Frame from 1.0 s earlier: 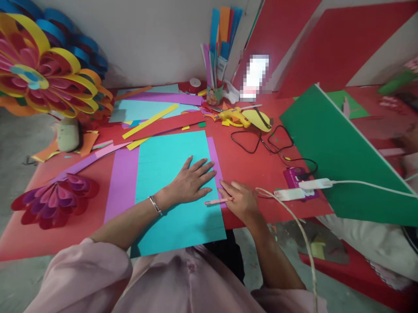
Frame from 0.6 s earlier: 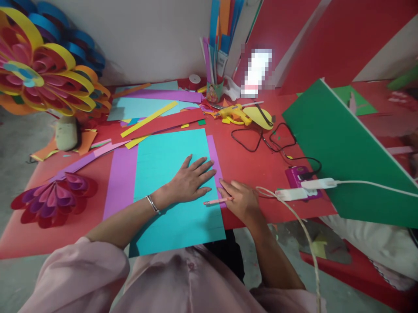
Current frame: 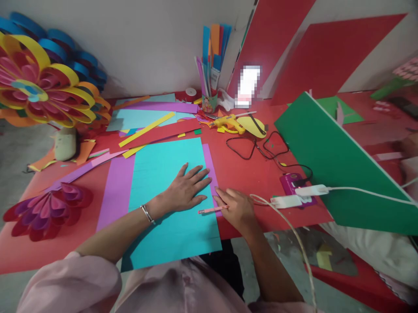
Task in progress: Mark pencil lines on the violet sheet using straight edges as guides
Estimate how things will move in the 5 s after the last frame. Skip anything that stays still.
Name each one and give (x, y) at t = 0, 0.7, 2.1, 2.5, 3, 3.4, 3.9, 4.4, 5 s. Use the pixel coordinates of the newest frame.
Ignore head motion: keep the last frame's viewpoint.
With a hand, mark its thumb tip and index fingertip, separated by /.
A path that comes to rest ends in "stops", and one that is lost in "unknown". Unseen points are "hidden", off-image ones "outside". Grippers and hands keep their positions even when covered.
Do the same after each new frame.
left hand: (206, 197)/(212, 180) (205, 197)/(212, 180) (206, 198)/(213, 180) (206, 198)/(212, 180) (207, 198)/(213, 180) (206, 197)/(212, 180) (206, 197)/(213, 180) (203, 180)/(203, 163) (205, 175)/(204, 155)

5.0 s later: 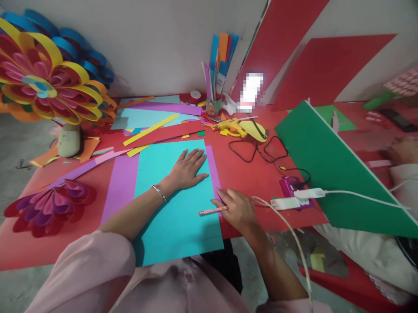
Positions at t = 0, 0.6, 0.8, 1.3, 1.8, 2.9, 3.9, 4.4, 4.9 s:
pink pencil: (214, 210) (207, 136) (216, 124) (220, 124) (207, 128) (207, 127) (208, 125) (207, 126) (213, 138)
right hand: (214, 200)/(215, 190) (210, 142)/(208, 144) (210, 135)/(208, 137) (208, 136)/(208, 137) (203, 141)/(205, 137) (203, 141)/(204, 138) (204, 139)/(204, 137) (203, 139)/(205, 137) (208, 151)/(208, 151)

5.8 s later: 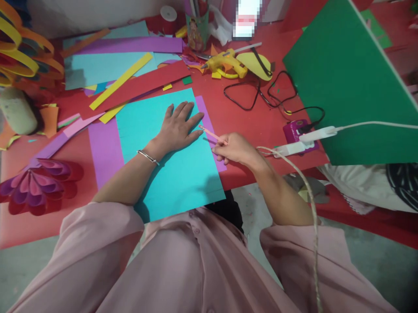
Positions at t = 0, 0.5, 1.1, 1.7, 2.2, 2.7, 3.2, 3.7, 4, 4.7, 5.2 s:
pink pencil: (213, 136) (212, 136) (211, 137) (212, 137) (211, 137) (212, 137) (212, 138) (212, 137) (212, 138) (212, 141) (205, 98)
right hand: (212, 151)/(217, 153) (214, 151)/(217, 153) (214, 150)/(216, 153) (213, 152)/(217, 153) (214, 151)/(217, 153) (213, 150)/(216, 153) (212, 151)/(217, 154) (213, 151)/(216, 154) (213, 151)/(216, 154) (216, 149)/(218, 154) (204, 119)/(204, 119)

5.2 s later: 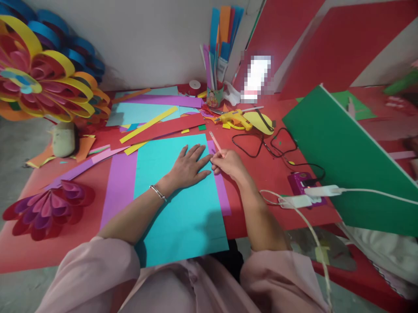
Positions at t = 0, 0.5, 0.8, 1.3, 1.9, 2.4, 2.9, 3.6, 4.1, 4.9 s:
pink pencil: (216, 143) (215, 145) (214, 146) (213, 148) (209, 150) (212, 148) (210, 149) (226, 141) stops
right hand: (213, 160)/(214, 161) (213, 161)/(215, 162) (214, 161)/(215, 161) (215, 161)/(215, 163) (214, 160)/(214, 163) (210, 160)/(214, 162) (209, 159)/(212, 163) (218, 155)/(214, 156) (217, 154)/(214, 154) (216, 155)/(215, 148)

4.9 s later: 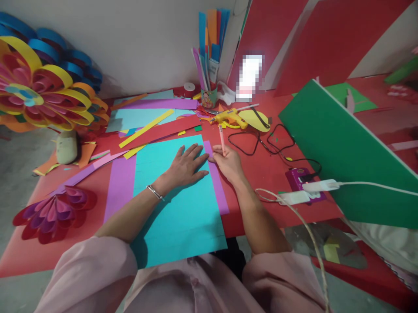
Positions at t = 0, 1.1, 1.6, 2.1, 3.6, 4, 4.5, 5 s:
pink pencil: (222, 139) (222, 139) (214, 186) (213, 188) (217, 237) (215, 240) (219, 236) (216, 191)
right hand: (213, 155)/(211, 148) (213, 154)/(212, 149) (209, 190)/(220, 190) (211, 192)/(220, 191) (224, 237)/(227, 211) (222, 240)/(226, 214) (224, 239)/(223, 214) (217, 195)/(218, 194)

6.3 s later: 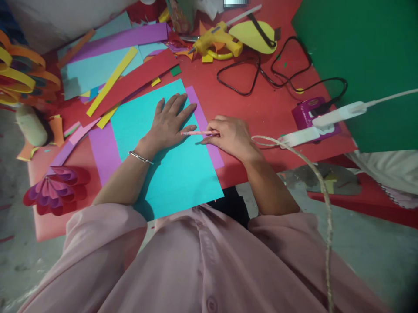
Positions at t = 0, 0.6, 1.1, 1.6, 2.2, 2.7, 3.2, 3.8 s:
pink pencil: (200, 133) (201, 134) (201, 137) (217, 71) (211, 86) (209, 85) (211, 80) (210, 81)
left hand: (197, 128)/(196, 105) (196, 129)/(196, 106) (196, 128)/(192, 101) (197, 128)/(191, 103) (197, 128)/(189, 100) stops
right hand: (200, 141)/(208, 134) (200, 141)/(209, 136) (200, 141)/(209, 139) (194, 52)/(191, 79) (185, 83)/(192, 89) (185, 80)/(190, 89) stops

